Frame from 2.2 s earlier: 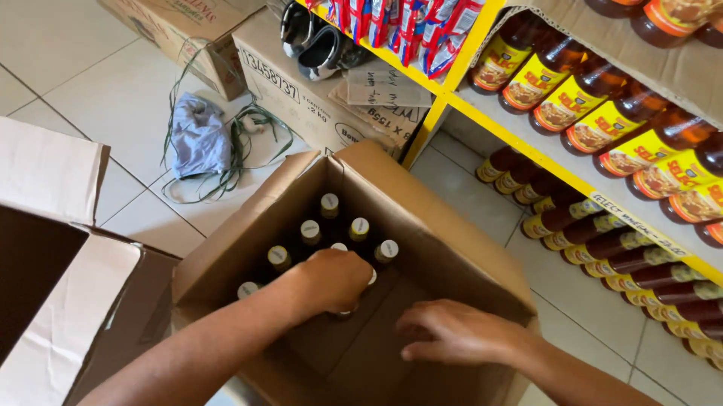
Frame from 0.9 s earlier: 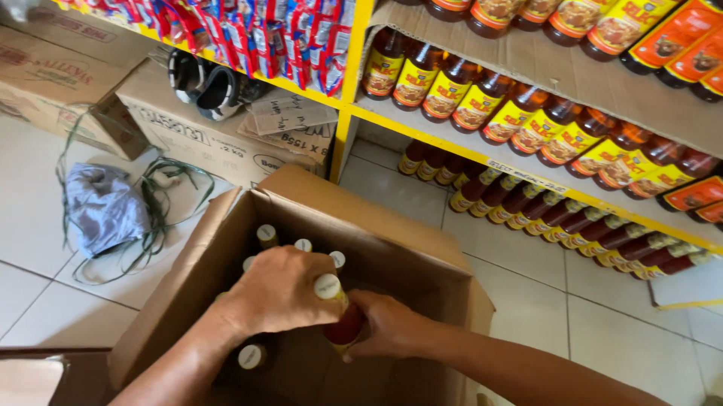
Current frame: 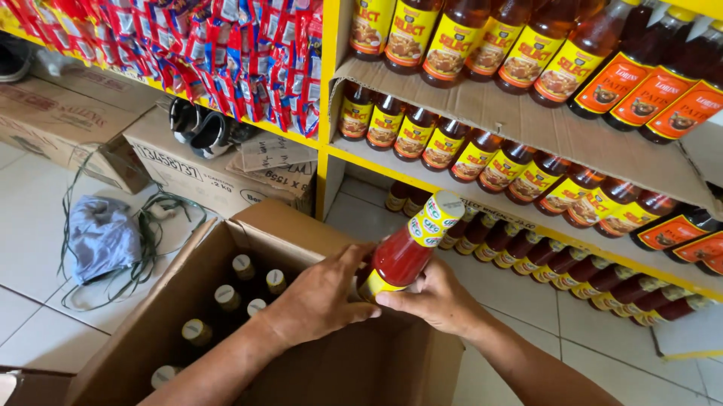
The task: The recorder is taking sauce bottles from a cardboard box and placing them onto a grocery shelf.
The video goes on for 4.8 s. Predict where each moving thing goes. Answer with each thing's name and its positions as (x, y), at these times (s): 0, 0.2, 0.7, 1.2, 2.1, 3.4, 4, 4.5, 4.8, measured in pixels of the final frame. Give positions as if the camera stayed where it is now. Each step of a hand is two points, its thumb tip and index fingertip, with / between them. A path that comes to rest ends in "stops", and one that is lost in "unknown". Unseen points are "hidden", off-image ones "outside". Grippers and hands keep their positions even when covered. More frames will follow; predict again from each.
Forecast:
red ketchup bottle with white cap: (406, 253) (421, 242) (436, 233) (439, 246) (420, 251) (423, 259) hidden hidden hidden
left hand: (376, 314)/(374, 244) (407, 306)/(396, 240) (429, 280)/(416, 236) (429, 279)/(424, 247) (400, 278)/(403, 266) (421, 258)/(414, 244) (416, 252)/(415, 240) (424, 241)/(423, 233) (426, 241)/(426, 234)
right hand: (383, 298)/(384, 245) (399, 290)/(402, 246) (425, 275)/(430, 233) (426, 276)/(435, 247) (415, 264)/(420, 255) (422, 256)/(427, 252) (425, 256)/(428, 253) (425, 253)/(429, 251) (428, 254)/(425, 248)

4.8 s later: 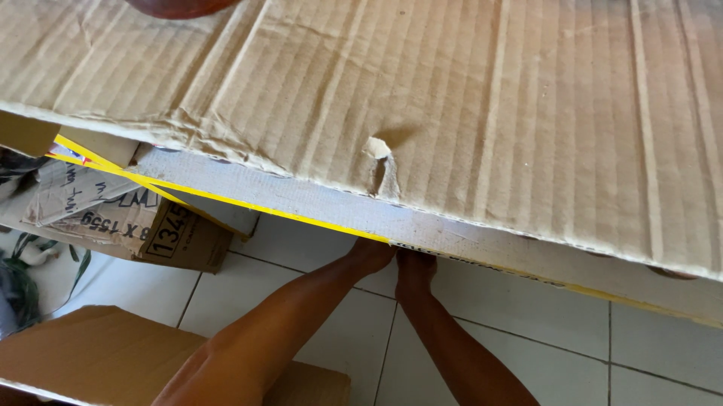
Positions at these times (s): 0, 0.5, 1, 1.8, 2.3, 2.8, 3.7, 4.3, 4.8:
red ketchup bottle with white cap: hidden hidden hidden outside (235, 384) (267, 371) outside outside outside
left hand: (403, 234)/(405, 220) (385, 244)/(394, 222) (307, 345)/(328, 289) outside outside/(228, 375) outside/(218, 368) outside/(209, 385) outside/(200, 389) outside/(213, 395)
right hand: (414, 242)/(413, 231) (400, 251)/(409, 247) (372, 284)/(371, 271) outside outside/(255, 399) (276, 374)/(270, 356) outside/(219, 399) outside outside/(251, 386)

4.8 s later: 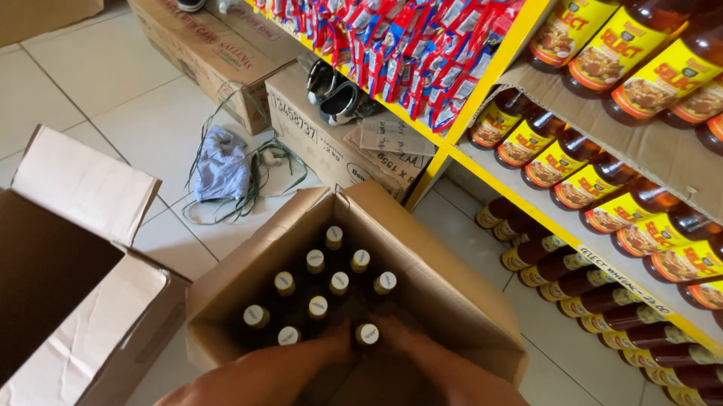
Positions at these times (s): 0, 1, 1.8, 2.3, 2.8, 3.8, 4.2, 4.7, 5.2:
red ketchup bottle with white cap: (365, 337) (412, 319) (528, 250) (501, 276) (486, 278) (483, 275) hidden hidden hidden
left hand: (356, 360)/(349, 317) (399, 376)/(394, 316) (522, 296)/(515, 249) (489, 305)/(494, 269) (475, 307)/(482, 277) (495, 262)/(498, 260) (485, 265)/(486, 256) (475, 256)/(472, 258) (478, 252)/(477, 251)
right hand: (365, 350)/(361, 328) (415, 371)/(404, 343) (517, 296)/(529, 250) (497, 307)/(510, 273) (482, 305)/(490, 282) (474, 279)/(478, 275) (479, 271)/(487, 269) (489, 267)/(498, 265) (485, 265)/(494, 263)

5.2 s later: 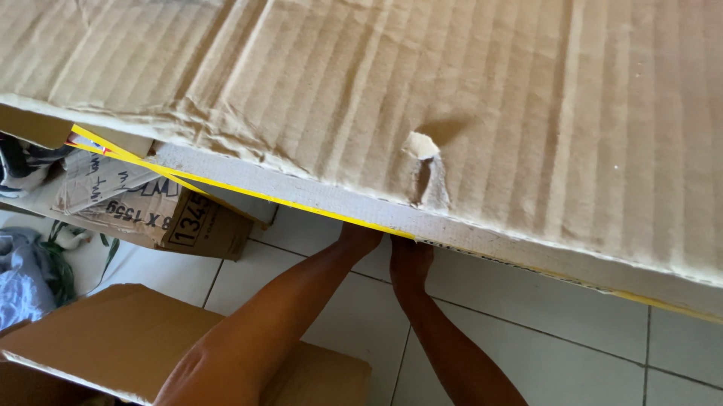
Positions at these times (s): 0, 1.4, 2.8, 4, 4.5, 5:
red ketchup bottle with white cap: hidden hidden (314, 297) (301, 308) (241, 329) (145, 405)
left hand: (388, 211)/(388, 209) (321, 295)/(327, 251) (309, 352)/(296, 329) (317, 342)/(291, 321) (262, 379)/(219, 347) outside
right hand: (395, 230)/(409, 219) (394, 295)/(394, 277) (328, 318)/(331, 304) (286, 330)/(287, 299) (243, 368)/(244, 322) outside

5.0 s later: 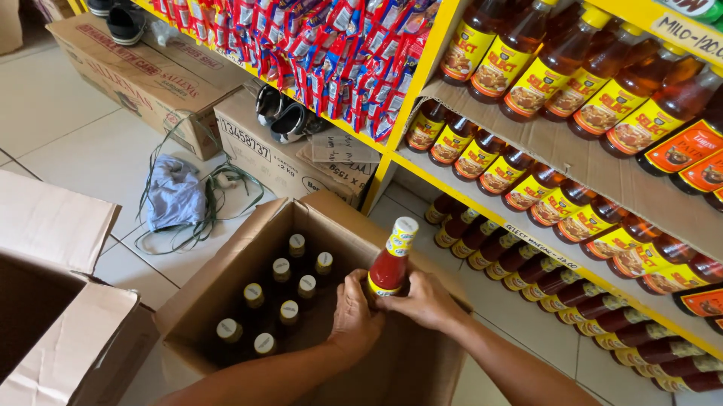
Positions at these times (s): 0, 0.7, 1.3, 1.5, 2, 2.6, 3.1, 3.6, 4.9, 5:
red ketchup bottle with white cap: (390, 265) (449, 213) (448, 230) (441, 239) (433, 237) (436, 230) (432, 240) (436, 241) (440, 225) (440, 225)
left hand: (379, 310)/(366, 275) (441, 262)/(423, 222) (442, 263)/(431, 234) (434, 270)/(427, 250) (419, 269)/(408, 246) (434, 238)/(426, 228) (429, 238)/(430, 228) (432, 235)/(431, 230) (429, 248)/(416, 240) (433, 247)/(427, 235)
right hand: (379, 305)/(385, 272) (438, 259)/(451, 219) (440, 263)/(453, 234) (428, 270)/(441, 250) (419, 263)/(431, 248) (421, 241)/(433, 232) (422, 241)/(427, 241) (429, 240)/(433, 238) (429, 265)/(430, 259) (431, 268)/(432, 259)

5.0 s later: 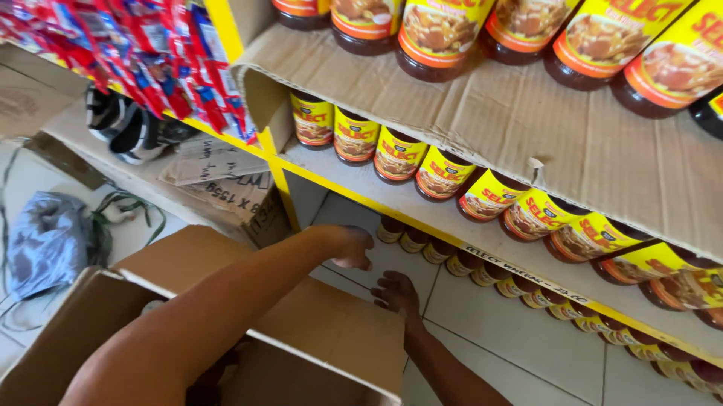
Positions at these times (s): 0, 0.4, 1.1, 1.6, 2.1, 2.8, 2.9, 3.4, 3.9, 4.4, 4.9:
red ketchup bottle with white cap: (188, 344) (188, 344) (188, 344) (209, 328) (247, 311) (254, 316) (257, 315) (224, 317) (178, 310) (235, 270) (339, 257)
left hand: (369, 270)/(367, 249) (275, 315)/(296, 276) outside (208, 335)/(203, 306) (228, 326)/(223, 304) (220, 338)/(211, 321) (217, 341)/(206, 323) (179, 350)/(159, 320) (127, 401)/(123, 323) (237, 352)/(225, 280) (338, 307)/(330, 253)
right hand: (382, 288)/(386, 273) (408, 294)/(407, 274) (281, 383)/(272, 355) (263, 373)/(272, 338) (270, 331)/(275, 308) (277, 327)/(279, 306) (283, 328)/(286, 304) (236, 336)/(249, 306) (174, 375)/(188, 328) (240, 347)/(252, 289) (329, 301)/(341, 259)

